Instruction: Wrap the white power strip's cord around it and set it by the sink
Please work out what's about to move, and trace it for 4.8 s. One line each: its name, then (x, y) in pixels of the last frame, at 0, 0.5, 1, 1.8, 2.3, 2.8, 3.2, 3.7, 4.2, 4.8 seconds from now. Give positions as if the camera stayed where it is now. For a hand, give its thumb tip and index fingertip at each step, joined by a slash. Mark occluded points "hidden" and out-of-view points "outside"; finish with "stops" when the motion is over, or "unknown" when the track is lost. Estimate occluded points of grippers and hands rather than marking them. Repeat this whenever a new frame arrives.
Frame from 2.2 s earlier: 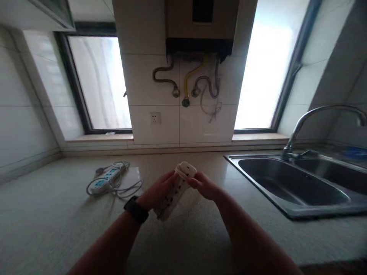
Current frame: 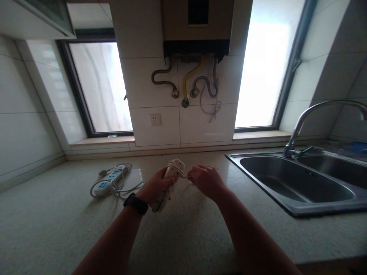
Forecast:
white power strip with cord: (167, 186) (164, 204) (173, 217) (182, 199) (174, 162) (170, 169) (173, 172) (177, 171) (179, 180) (179, 186)
left hand: (178, 178)/(176, 175) (181, 201)/(182, 196) (183, 224)/(186, 211) (182, 202)/(184, 193) (171, 169)/(161, 152) (172, 168)/(164, 154) (170, 169)/(173, 159) (170, 167)/(174, 158) (178, 205)/(189, 173) (176, 183)/(185, 178)
right hand: (192, 177)/(193, 179) (185, 199)/(184, 190) (185, 208)/(181, 205) (188, 208)/(191, 199) (178, 183)/(184, 171) (178, 187)/(177, 181) (182, 190)/(178, 184) (180, 187)/(180, 186) (185, 192)/(190, 189) (188, 198)/(189, 193)

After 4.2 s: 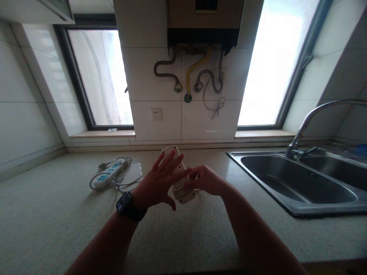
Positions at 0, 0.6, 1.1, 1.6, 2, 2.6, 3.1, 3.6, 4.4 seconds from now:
white power strip with cord: (179, 176) (179, 182) (179, 157) (180, 159) (185, 166) (187, 167) (193, 158) (190, 158) (193, 164)
left hand: (178, 201)/(189, 170) (176, 178)/(185, 174) (170, 161)/(166, 152) (173, 162)/(178, 164) (176, 165)/(184, 171) (172, 162)/(179, 164) (183, 175)/(177, 161) (179, 169)/(177, 164) (176, 165)/(186, 166)
right hand: (185, 188)/(190, 185) (187, 194)/(188, 188) (183, 169)/(181, 171) unknown

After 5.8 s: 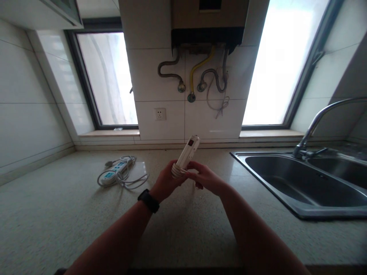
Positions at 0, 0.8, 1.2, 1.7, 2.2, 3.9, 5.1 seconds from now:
white power strip with cord: (185, 158) (183, 160) (187, 166) (196, 178) (196, 173) (192, 161) (195, 167)
left hand: (188, 176)/(183, 165) (174, 164)/(183, 169) (175, 168)/(187, 171) (179, 175)/(194, 172) (180, 168)/(193, 176) (186, 176)/(185, 163) (186, 180)/(190, 166)
right hand: (186, 173)/(183, 167) (188, 173)/(185, 165) (191, 182)/(185, 172) (195, 207)/(178, 177) (191, 199)/(180, 179) unknown

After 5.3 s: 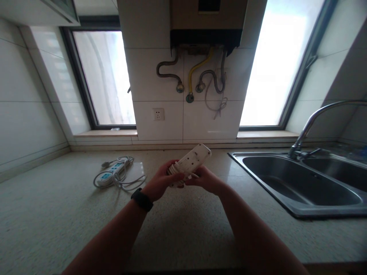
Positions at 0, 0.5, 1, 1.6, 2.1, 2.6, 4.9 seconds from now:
white power strip with cord: (189, 163) (185, 160) (182, 175) (182, 164) (177, 159) (174, 157) (193, 207)
left hand: (184, 176)/(183, 163) (182, 174)/(176, 164) (177, 183)/(179, 167) (180, 173)/(174, 166) (170, 164)/(167, 160) (172, 161)/(167, 162) unknown
right hand: (185, 186)/(181, 171) (185, 175)/(185, 178) (184, 170)/(193, 181) (186, 170)/(194, 181) (183, 174)/(192, 184) (183, 178)/(189, 184) (192, 186)/(196, 182)

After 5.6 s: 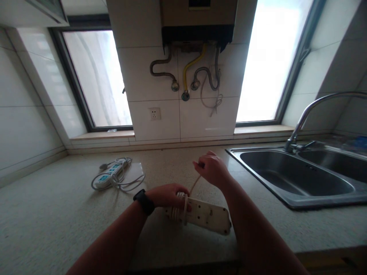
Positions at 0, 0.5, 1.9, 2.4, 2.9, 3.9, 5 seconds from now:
white power strip with cord: (198, 214) (180, 180) (181, 163) (167, 160) (171, 156) (184, 166) (186, 162)
left hand: (191, 210)/(189, 202) (183, 175)/(178, 175) (175, 165)/(175, 169) (167, 160)/(164, 163) (168, 161)/(168, 162) (172, 163)/(178, 160) (185, 181)/(179, 167)
right hand: (194, 163)/(202, 170) (187, 170)/(189, 170) (199, 172)/(190, 169) (157, 195)/(165, 182) (181, 167)/(185, 175) (184, 180)/(182, 160) (181, 172)/(184, 162)

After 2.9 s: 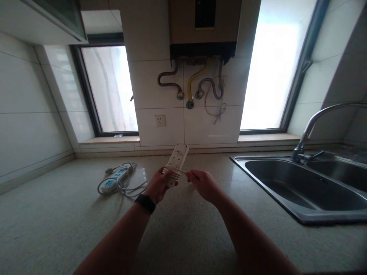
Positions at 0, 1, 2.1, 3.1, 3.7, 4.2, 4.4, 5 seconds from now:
white power strip with cord: (176, 163) (189, 174) (191, 169) (179, 163) (175, 162) (174, 160) (176, 162) (180, 166)
left hand: (174, 169)/(173, 170) (177, 171)/(183, 168) (190, 189)/(184, 175) (176, 172)/(172, 166) (174, 169)/(167, 165) (168, 165)/(171, 167) (168, 165)/(174, 168) (169, 170)/(182, 172)
right hand: (186, 174)/(189, 183) (189, 188)/(187, 168) (186, 179)/(188, 169) (187, 180)/(189, 185) (186, 181)/(183, 182) (190, 181)/(192, 190) (189, 184)/(193, 192) (188, 195)/(194, 194)

